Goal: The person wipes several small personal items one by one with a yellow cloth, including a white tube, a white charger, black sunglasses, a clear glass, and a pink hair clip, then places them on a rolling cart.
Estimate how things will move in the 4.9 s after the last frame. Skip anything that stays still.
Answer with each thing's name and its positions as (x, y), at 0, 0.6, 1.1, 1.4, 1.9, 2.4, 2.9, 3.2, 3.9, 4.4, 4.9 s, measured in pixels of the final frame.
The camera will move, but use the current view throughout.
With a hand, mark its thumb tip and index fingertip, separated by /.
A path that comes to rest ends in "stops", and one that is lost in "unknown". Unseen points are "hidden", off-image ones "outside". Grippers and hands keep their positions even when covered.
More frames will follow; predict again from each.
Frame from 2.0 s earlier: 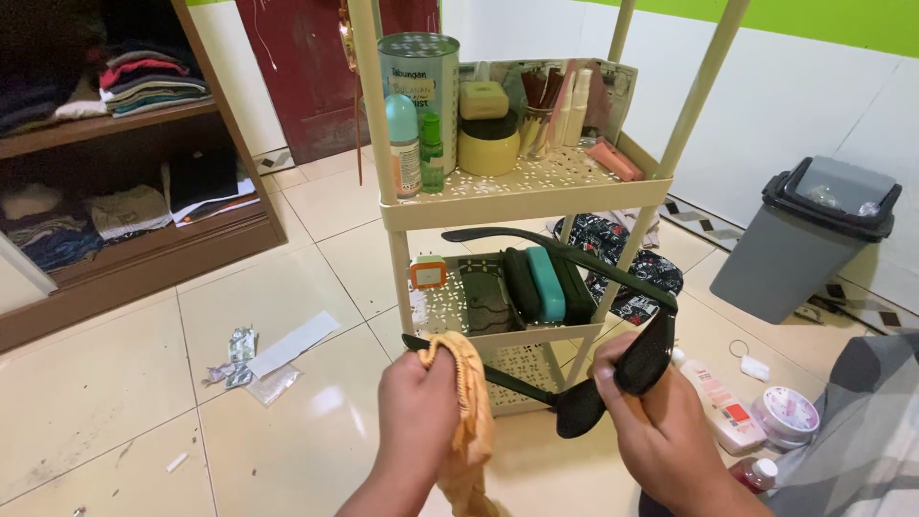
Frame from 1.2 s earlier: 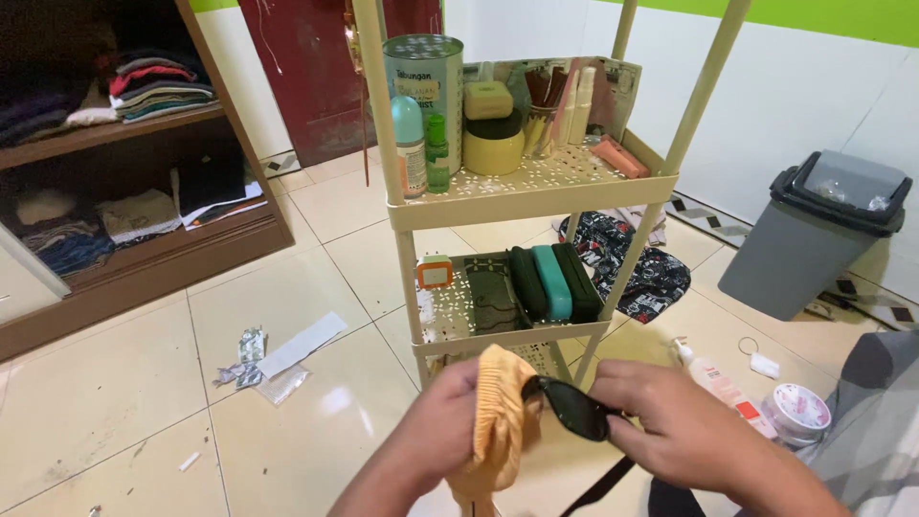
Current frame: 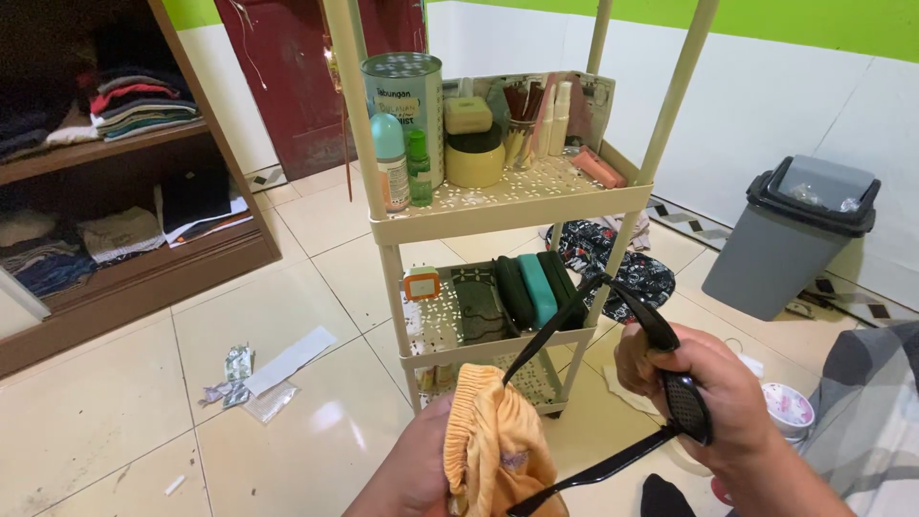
yellow cloth: (495, 445) (517, 475) (528, 451) (509, 443) (509, 494) (515, 507) (521, 493) hidden hidden hidden hidden
black sunglasses: (668, 371) (684, 323) (602, 367) (586, 377) (558, 387) (550, 394) (527, 370) (476, 283) (435, 314) (443, 316) (444, 315)
left hand: (478, 401)/(505, 394) (515, 421)/(529, 410) (569, 435)/(523, 380) (558, 434)/(523, 399) (521, 417)/(517, 418) (493, 448)/(506, 433) (505, 435)/(513, 466) (520, 457)/(523, 465) (523, 481)/(531, 467) (528, 483)/(529, 464) (522, 492)/(531, 472)
right hand: (662, 356)/(653, 373) (679, 312)/(667, 329) (609, 357)/(571, 364) (591, 368)/(560, 372) (561, 394)/(543, 398) (553, 381)/(546, 398) (511, 343)/(529, 354) (469, 289)/(493, 295) (430, 314)/(450, 310) (447, 306)/(456, 312) (448, 305)/(460, 308)

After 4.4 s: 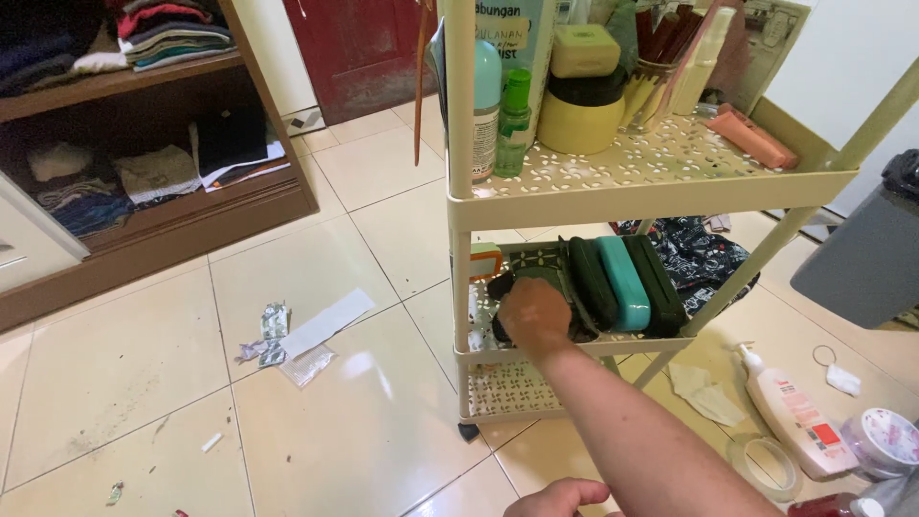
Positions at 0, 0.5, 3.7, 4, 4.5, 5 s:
yellow cloth: hidden hidden outside (579, 475) (622, 482) (575, 476)
clear-framed glasses: hidden hidden outside (757, 459) (724, 437) (817, 413)
left hand: outside/(597, 490) outside/(594, 494) (580, 511)/(614, 479) (596, 427)/(619, 415) (623, 446)/(637, 431) (524, 388)/(559, 384)
right hand: (510, 294)/(518, 301) (512, 293)/(524, 297) outside (768, 453)/(744, 459) (734, 457)/(705, 453) (827, 408)/(778, 415)

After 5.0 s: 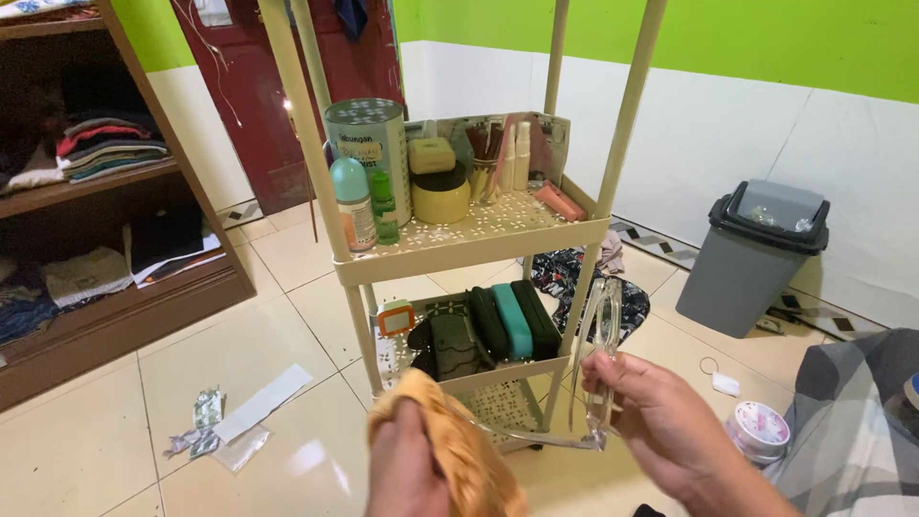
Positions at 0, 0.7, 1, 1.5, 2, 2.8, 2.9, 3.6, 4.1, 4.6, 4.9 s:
yellow cloth: (457, 448) (515, 466) (443, 414) (487, 462) (504, 456) (471, 460) (471, 461) (464, 456) (477, 483) (422, 440) (454, 423)
clear-framed glasses: (603, 362) (554, 400) (613, 394) (603, 393) (551, 429) (507, 451) (508, 456) (489, 453) (510, 444) (526, 438) (544, 445)
left hand: (411, 384)/(441, 379) (506, 447)/(511, 429) (462, 417)/(467, 404) (499, 487)/(508, 438) (513, 446)/(524, 424) (469, 429)/(481, 406) (468, 430)/(482, 404) (457, 420)/(472, 405) (489, 445)/(505, 435) (394, 377)/(413, 390) (455, 421)/(474, 406)
right hand: (605, 356)/(585, 370) (557, 408)/(569, 437) (611, 394)/(625, 424) (608, 367)/(588, 391) (563, 432)/(554, 441) (517, 489)/(515, 468) (515, 492)/(515, 475) (497, 496)/(498, 485) (521, 468)/(519, 455) (533, 465)/(532, 457) (554, 445)/(552, 476)

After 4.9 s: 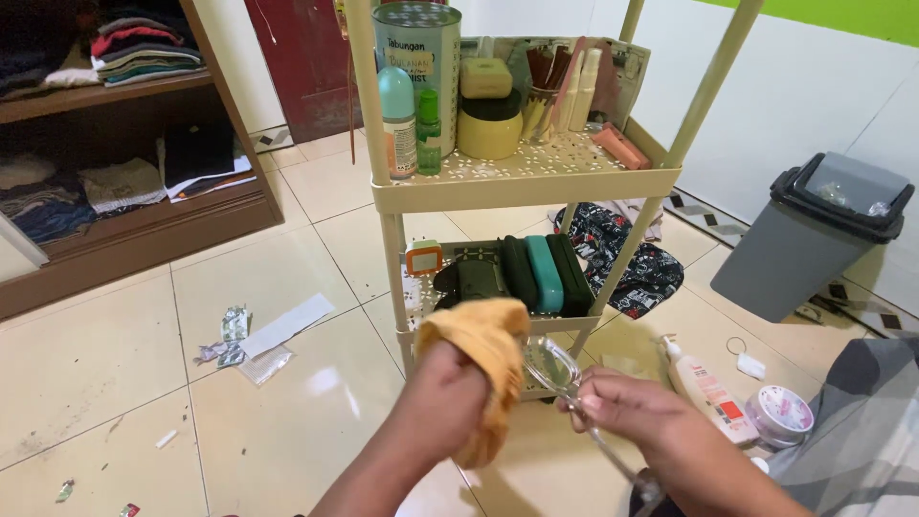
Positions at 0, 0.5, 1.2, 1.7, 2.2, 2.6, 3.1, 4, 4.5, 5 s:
yellow cloth: (485, 366) (486, 407) (480, 413) (505, 415) (534, 432) (535, 434) (530, 432) (552, 432) (536, 430) (529, 431)
clear-framed glasses: (577, 399) (583, 393) (783, 301) (569, 379) (547, 394) (554, 401) (548, 388) (573, 369) (568, 369) (563, 370)
left hand: (487, 364)/(507, 352) (494, 379)/(496, 380) (472, 383)/(464, 395) (525, 386)/(543, 377) (539, 416)/(556, 409) (548, 416)/(566, 408) (549, 420)/(566, 393) (561, 443)/(575, 418) (533, 407)/(547, 402) (524, 388)/(527, 407)
right hand: (590, 400)/(582, 430) (605, 383)/(593, 412) (812, 287)/(781, 296) (583, 390)/(566, 387) (614, 393)/(620, 386) (569, 406)/(543, 392) (571, 400)/(547, 392) (613, 366)/(579, 363) (604, 370)/(578, 370) (567, 388)/(545, 406)

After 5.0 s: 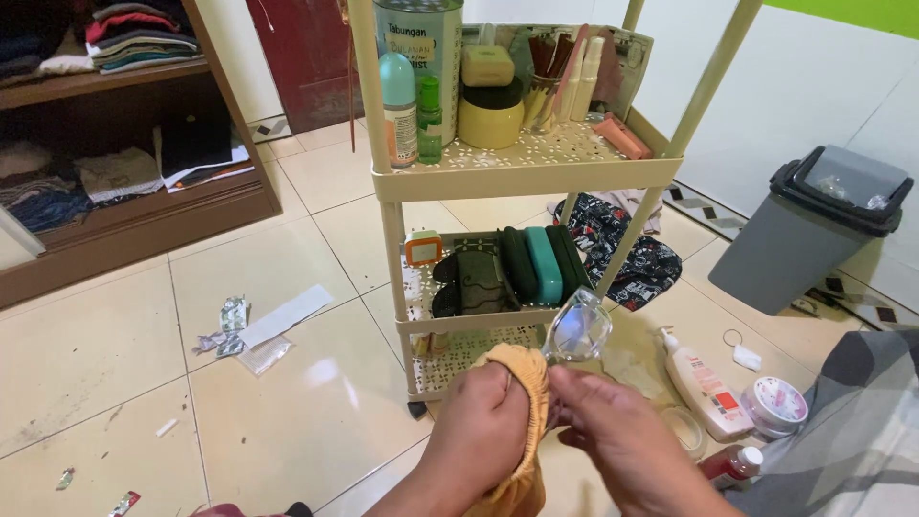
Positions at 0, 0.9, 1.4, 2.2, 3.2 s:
yellow cloth: (526, 419) (546, 426) (517, 417) (498, 432) (555, 455)
clear-framed glasses: (560, 359) (609, 365) (690, 340) (680, 322) (575, 362)
left hand: (521, 377)/(524, 395) (575, 466)/(589, 445) (501, 436)/(513, 423) (492, 432)/(480, 408) (615, 507)/(554, 355)
right hand: (564, 377)/(541, 395) (624, 333)/(608, 366) (701, 297)/(702, 340) (681, 305)/(669, 332) (575, 352)/(537, 349)

